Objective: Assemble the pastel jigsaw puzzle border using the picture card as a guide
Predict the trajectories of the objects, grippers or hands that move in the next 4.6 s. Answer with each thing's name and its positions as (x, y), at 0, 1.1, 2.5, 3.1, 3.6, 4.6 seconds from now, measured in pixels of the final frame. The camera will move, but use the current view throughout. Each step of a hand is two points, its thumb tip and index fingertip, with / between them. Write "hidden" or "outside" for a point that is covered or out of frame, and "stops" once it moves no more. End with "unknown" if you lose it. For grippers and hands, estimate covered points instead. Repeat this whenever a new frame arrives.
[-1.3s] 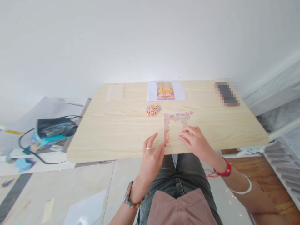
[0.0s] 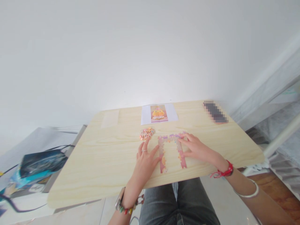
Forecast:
pink floral puzzle edge piece: hidden hidden (163, 136) (170, 156) (167, 168) (166, 170)
left hand: (159, 156)/(159, 147) (155, 133)/(159, 132) (155, 136)/(156, 136) (164, 154)/(166, 157) (160, 167)/(163, 165) (161, 171)/(164, 170)
right hand: (182, 154)/(177, 142) (184, 132)/(182, 131) (163, 136)/(164, 135) (175, 156)/(170, 154) (169, 169)/(169, 169) (168, 170)/(167, 171)

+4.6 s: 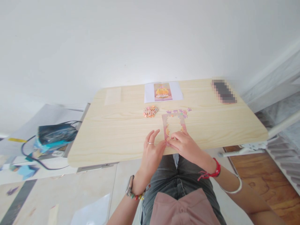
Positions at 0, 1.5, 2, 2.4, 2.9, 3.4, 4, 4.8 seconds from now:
rose pink puzzle edge piece: hidden (185, 110) (189, 112) (190, 113) (195, 126) (194, 135) (195, 136) (189, 140)
left hand: (164, 144)/(167, 143) (157, 137)/(159, 137) (157, 138)/(159, 137) (157, 138)/(159, 137) (157, 138)/(159, 137) (176, 139)/(180, 138) (182, 143)/(185, 137) (178, 145)/(182, 140)
right hand: (170, 144)/(169, 145) (187, 111)/(184, 113) (189, 114)/(190, 115) (193, 115)/(189, 115) (195, 126)/(196, 127) (198, 137)/(195, 135) (195, 138)/(196, 138) (189, 140)/(191, 140)

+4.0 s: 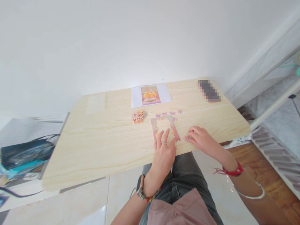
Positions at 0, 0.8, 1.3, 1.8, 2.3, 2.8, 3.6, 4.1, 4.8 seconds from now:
rose pink puzzle edge piece: (186, 138) (179, 142) stops
purple puzzle edge piece: (180, 112) (180, 112) (180, 112) (180, 112) (180, 114) (180, 118) (180, 116) (180, 115) (177, 117)
left hand: (173, 147)/(176, 141) (169, 150)/(172, 144) (173, 150)/(178, 141) (155, 142)/(158, 136) (144, 144)/(146, 139) stops
right hand: (186, 140)/(187, 139) (180, 143)/(182, 142) (181, 144)/(180, 145) (183, 118)/(181, 120) (181, 114)/(181, 115) (181, 119)/(181, 120) (186, 115)/(180, 114) (180, 116)/(180, 117) (176, 119)/(175, 119)

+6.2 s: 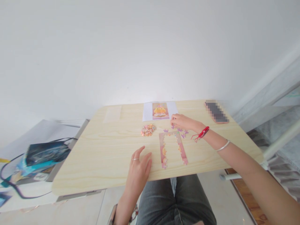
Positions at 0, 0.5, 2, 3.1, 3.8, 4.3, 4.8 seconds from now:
purple puzzle corner piece: (172, 125) (170, 153) (165, 170) stops
purple puzzle edge piece: (183, 136) (183, 136) (183, 136) (183, 135) (185, 137) (172, 168) (171, 169)
left hand: (149, 160)/(152, 154) (155, 166)/(158, 160) (159, 172)/(165, 168) (153, 160)/(157, 158) (155, 165)/(159, 163) (161, 176)/(166, 172) (162, 175)/(167, 172)
right hand: (175, 126)/(173, 127) (171, 153)/(171, 151) (175, 156)/(175, 159) (185, 136)/(186, 136) (187, 138)/(187, 139) (173, 168)/(175, 170) (172, 168)/(175, 171)

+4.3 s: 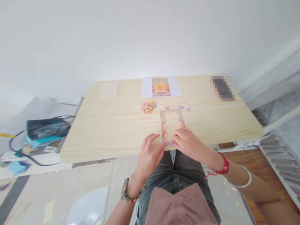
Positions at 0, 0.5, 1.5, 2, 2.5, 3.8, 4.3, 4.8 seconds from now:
purple puzzle edge piece: (188, 109) (188, 109) (188, 109) (188, 109) (188, 109) (188, 109) (188, 111) (183, 141)
purple puzzle edge piece: (181, 108) (181, 108) (181, 108) (181, 106) (177, 141) stops
left hand: (161, 149)/(166, 145) (162, 148)/(167, 145) (165, 146)/(170, 145) (165, 144)/(169, 140) (163, 149)/(168, 145) (165, 145)/(170, 139) (161, 145)/(167, 139) (164, 147)/(169, 143)
right hand: (173, 142)/(175, 144) (172, 142)/(174, 144) (173, 137)/(176, 139) (182, 106)/(183, 109) (178, 142)/(179, 142) (195, 111)/(192, 108) (190, 111)/(190, 112) (182, 143)/(182, 142)

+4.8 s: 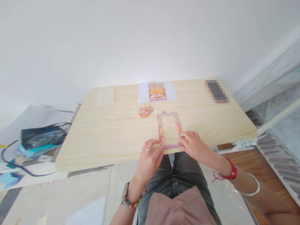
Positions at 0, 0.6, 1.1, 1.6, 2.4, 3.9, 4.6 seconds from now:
purple puzzle edge piece: (164, 112) (164, 112) (164, 112) (164, 112) (168, 108) (175, 107) (176, 108)
left hand: (161, 152)/(166, 147) (168, 153)/(173, 149) (165, 152)/(171, 148) (160, 149)/(164, 143) (161, 150)/(164, 142) (168, 149)/(172, 145) (166, 148)/(171, 144)
right hand: (179, 146)/(180, 145) (179, 145)/(180, 145) (179, 145)/(180, 147) (178, 127)/(178, 129) (168, 108)/(169, 110) (176, 108)/(176, 109) (177, 109)/(178, 108)

